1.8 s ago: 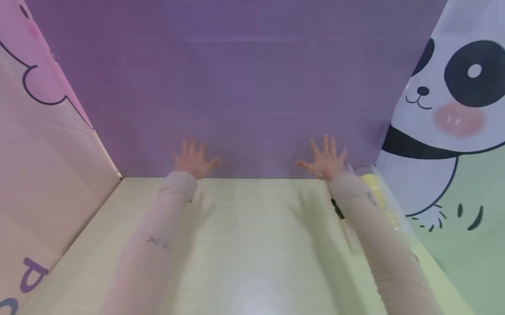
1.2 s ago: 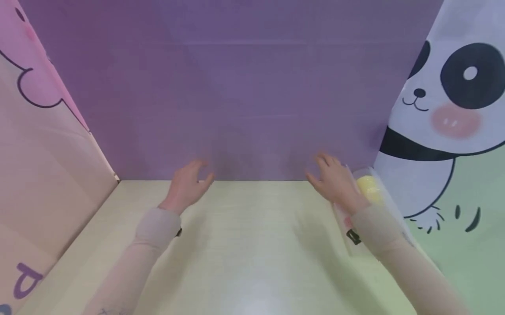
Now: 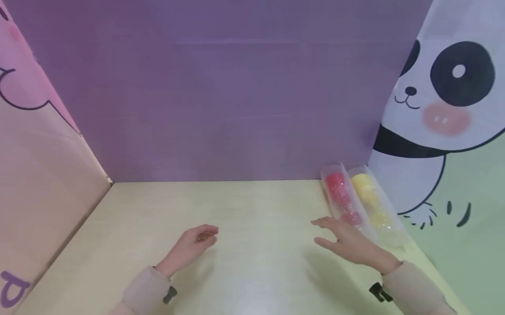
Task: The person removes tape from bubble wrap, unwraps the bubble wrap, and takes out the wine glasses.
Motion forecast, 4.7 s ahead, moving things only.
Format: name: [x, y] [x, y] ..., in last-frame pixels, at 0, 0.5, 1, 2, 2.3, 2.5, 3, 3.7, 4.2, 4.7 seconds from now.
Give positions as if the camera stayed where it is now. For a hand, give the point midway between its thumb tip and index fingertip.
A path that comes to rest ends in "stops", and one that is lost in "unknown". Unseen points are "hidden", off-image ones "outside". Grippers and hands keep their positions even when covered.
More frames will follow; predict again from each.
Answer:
red plastic wine glass: [342, 194] [342, 194] [342, 194] [336, 194] [332, 195] [327, 196] [319, 199] [317, 200] [317, 200] [313, 202]
clear bubble wrap sheet: [346, 204] [346, 204] [346, 204] [342, 207] [338, 208] [333, 210] [322, 214] [322, 214] [322, 214] [317, 217]
left hand: [219, 233] [224, 239] [224, 242] [227, 246] [230, 245] [232, 247] [243, 251] [303, 212] [322, 212] [317, 216]
right hand: [315, 229] [353, 190] [357, 191] [352, 196] [346, 198] [345, 199] [334, 206] [334, 209] [335, 208] [328, 211]

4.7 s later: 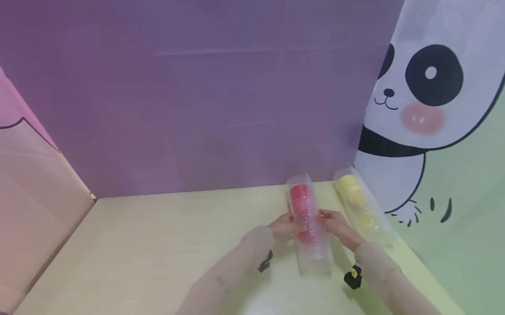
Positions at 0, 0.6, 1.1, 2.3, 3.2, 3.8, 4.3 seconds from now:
red plastic wine glass: [302, 208] [285, 212] [268, 216] [236, 221] stops
clear bubble wrap sheet: [308, 223] [290, 229] [273, 233] [240, 240] stops
left hand: [307, 221] [290, 223] [272, 227] [233, 233] [229, 227] [241, 212] [240, 213]
right hand: [318, 215] [301, 219] [284, 223] [249, 228] stops

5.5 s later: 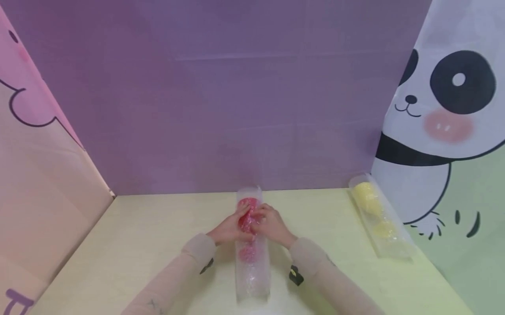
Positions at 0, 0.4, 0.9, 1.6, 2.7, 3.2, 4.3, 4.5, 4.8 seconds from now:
right hand: [251, 219] [253, 219] [254, 219] [256, 221] [258, 219] [258, 219] stops

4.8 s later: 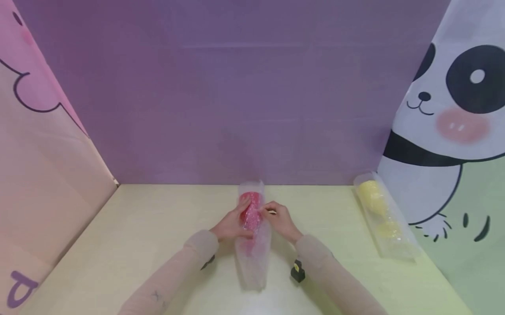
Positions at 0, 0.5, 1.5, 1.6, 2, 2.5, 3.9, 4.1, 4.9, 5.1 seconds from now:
clear bubble wrap sheet: [252, 235] [254, 235] [265, 237] [266, 237] [267, 237] [267, 234] [261, 233] stops
left hand: [256, 215] [256, 215] [257, 214] [257, 214] [258, 214] [258, 212] [237, 207] unknown
right hand: [261, 210] [262, 210] [296, 220] [295, 225] [284, 240] [277, 234] stops

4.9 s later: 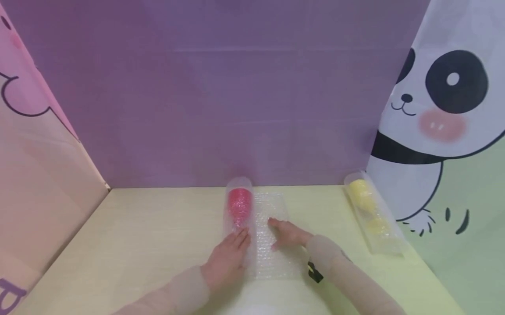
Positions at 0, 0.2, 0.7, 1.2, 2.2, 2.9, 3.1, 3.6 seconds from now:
clear bubble wrap sheet: [255, 233] [254, 232] [252, 233] [245, 234] [232, 233] stops
left hand: [248, 249] [246, 247] [232, 234] [202, 236] [166, 241] [160, 252] stops

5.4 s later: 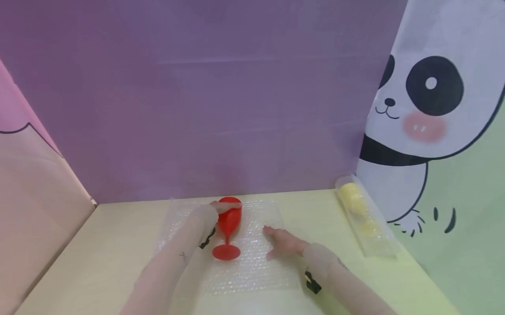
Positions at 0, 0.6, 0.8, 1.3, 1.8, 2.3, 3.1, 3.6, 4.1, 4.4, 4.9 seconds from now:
red plastic wine glass: hidden [232, 223] [231, 223] [237, 213] [236, 213] [217, 218] [144, 207] [119, 209] [108, 205] [106, 204] [112, 208]

